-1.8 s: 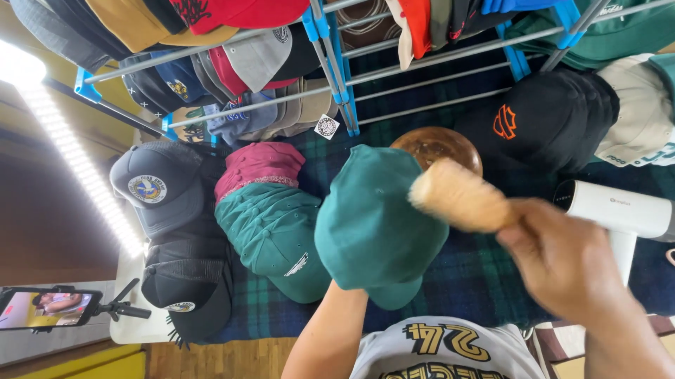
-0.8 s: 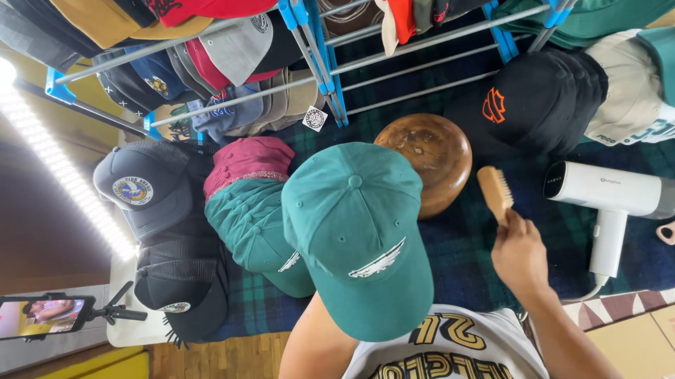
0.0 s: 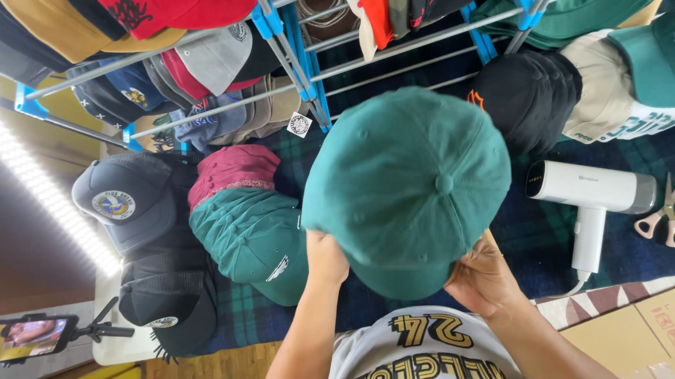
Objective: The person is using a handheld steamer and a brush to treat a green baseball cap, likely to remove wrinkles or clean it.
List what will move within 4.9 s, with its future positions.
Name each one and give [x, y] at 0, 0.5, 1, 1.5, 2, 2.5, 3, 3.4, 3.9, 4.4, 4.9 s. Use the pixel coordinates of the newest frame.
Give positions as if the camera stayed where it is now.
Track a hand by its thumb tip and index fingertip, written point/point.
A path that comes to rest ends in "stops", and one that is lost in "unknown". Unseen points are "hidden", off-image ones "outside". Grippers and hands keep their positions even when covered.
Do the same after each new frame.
green baseball cap with eagle logo: [406, 189] [401, 149] [411, 166] [419, 180] [432, 231] [432, 215] [422, 190] [419, 186] [388, 190] [301, 263] [296, 260]
left hand: [333, 216]/[336, 217] [338, 139]/[317, 82] [354, 191]/[370, 160] [377, 213]/[379, 200] [408, 226]/[420, 231] [348, 199]/[353, 190] [350, 176]/[361, 163] [350, 171]/[359, 160] [348, 241]/[304, 194] [314, 287]/[248, 287] [307, 278]/[255, 283]
right hand: [457, 242]/[442, 214] [461, 199]/[465, 189] [457, 207]/[474, 190] [459, 207]/[478, 189] [505, 213]/[451, 178] [479, 195]/[458, 179] [492, 155]/[462, 145] [501, 149]/[462, 138] [430, 212]/[436, 177] [334, 265]/[330, 230] [326, 272]/[323, 237]

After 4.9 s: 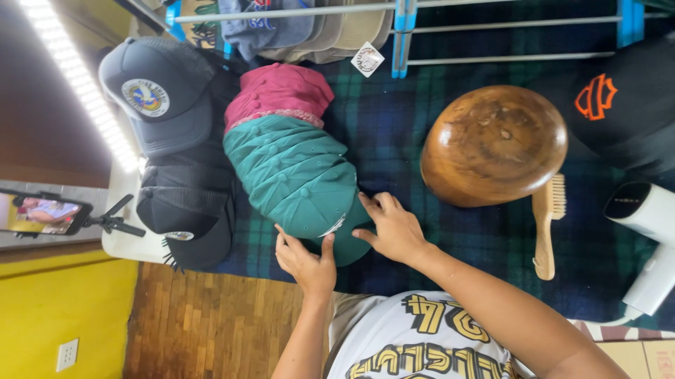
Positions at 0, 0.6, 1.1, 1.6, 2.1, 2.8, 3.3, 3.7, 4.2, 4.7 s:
green baseball cap with eagle logo: outside outside outside outside hidden hidden outside [643, 154] outside [648, 117]
left hand: [334, 235]/[279, 225] [463, 240]/[459, 213] [553, 216]/[566, 194] [546, 220]/[563, 194] [527, 190]/[591, 160] [571, 202]/[529, 213] [468, 73]/[493, 37] [430, 93]/[448, 73] [456, 136]/[467, 66] [445, 156]/[445, 85]
right hand: [356, 234]/[362, 197] [554, 231]/[568, 207] outside outside outside/[671, 248] outside/[672, 235] outside [530, 238]/[511, 220] [623, 161]/[601, 76] [592, 167]/[565, 88]

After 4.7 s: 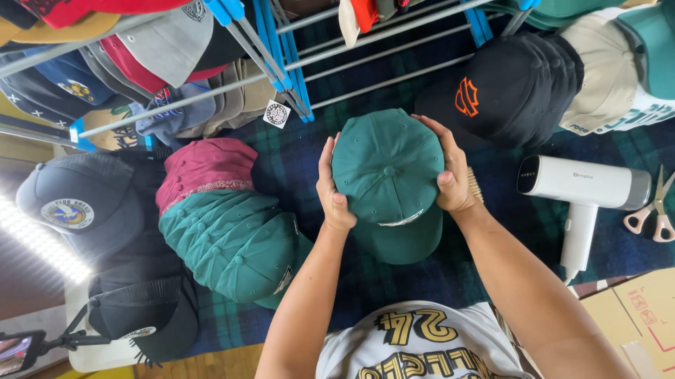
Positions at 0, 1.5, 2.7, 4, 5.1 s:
wooden brush: [475, 189] [475, 189] [469, 165] [425, 264] [477, 212]
left hand: [335, 206]/[326, 138] [364, 219]/[327, 158] [389, 122]/[390, 107] [378, 123]/[389, 111] [362, 117]/[384, 110]
right hand: [448, 185]/[419, 116] [409, 225]/[445, 136] [474, 187]/[461, 194] [435, 283]/[450, 283] [483, 236]/[478, 248]

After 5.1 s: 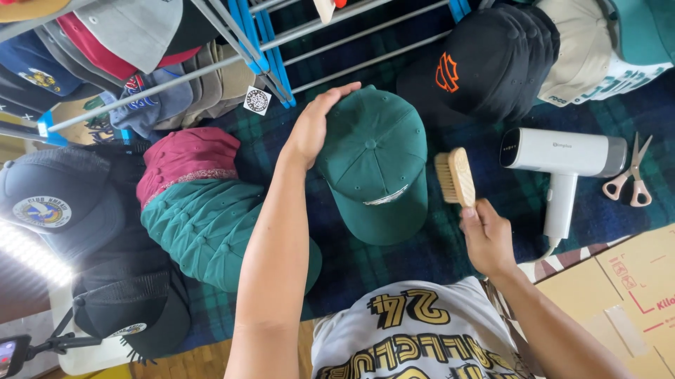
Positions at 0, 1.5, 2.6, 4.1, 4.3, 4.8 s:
wooden brush: [460, 184] [439, 176] stops
white handheld steamer: [563, 156] [564, 155] [485, 198] [477, 206] [468, 222] [400, 258]
left hand: [339, 91]/[362, 83] [340, 190]/[311, 132] [348, 218]/[337, 190] [338, 217]/[349, 216] [337, 217]/[350, 215] [313, 227]/[312, 197]
right hand: [468, 208]/[463, 221] [539, 186]/[568, 185] [475, 237]/[474, 225] [472, 240]/[465, 231] [465, 257]/[476, 219] [425, 292]/[427, 264]

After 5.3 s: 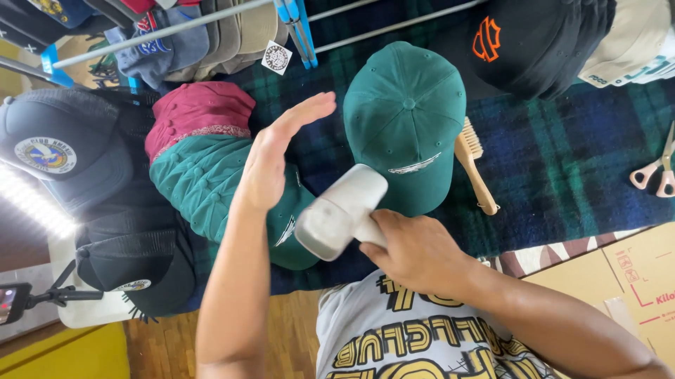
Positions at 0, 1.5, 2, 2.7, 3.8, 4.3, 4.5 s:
green baseball cap with eagle logo: [405, 126] [411, 124] [406, 125] [403, 126] [395, 133] [397, 134] [394, 138]
white handheld steamer: [341, 213] [468, 217] [495, 186] [497, 189] [503, 67] [529, 107] [523, 116]
left hand: [272, 132]/[332, 108] [380, 108]/[389, 101] [404, 185]/[388, 97] [399, 180]/[386, 97] [392, 197]/[359, 158] [393, 199]/[359, 160] [395, 201]/[359, 163]
right hand: [364, 244]/[375, 220] [486, 247]/[471, 229] [469, 218]/[470, 198] [466, 211]/[456, 221] [499, 128]/[523, 133] [521, 139]/[509, 143] [516, 143]/[505, 146]

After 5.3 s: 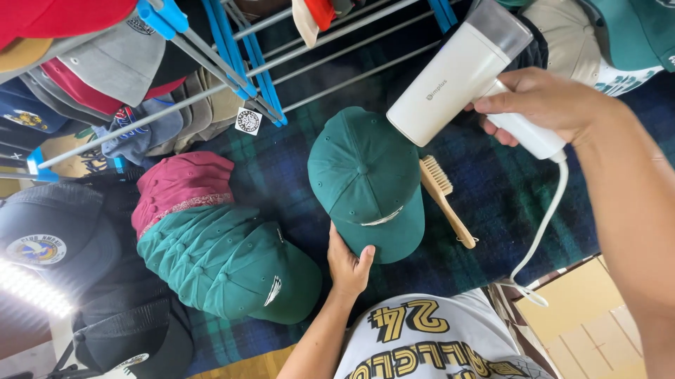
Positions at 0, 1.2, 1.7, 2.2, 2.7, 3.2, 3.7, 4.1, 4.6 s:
green baseball cap with eagle logo: [367, 183] [369, 183] [365, 183] [363, 184] [358, 156] [369, 192] [370, 201] [371, 196] [371, 205]
white handheld steamer: [459, 76] [451, 77] [480, 156] [483, 191] [384, 222] [305, 133] [240, 175] [250, 165] [255, 190]
right hand: [478, 108]/[471, 112] [466, 104]/[458, 112] [479, 187]/[471, 188] [462, 222]/[465, 229] [403, 262]/[426, 230] [341, 186]/[375, 150] [301, 186]/[317, 175] [311, 176]/[329, 163] [328, 177]/[339, 166]

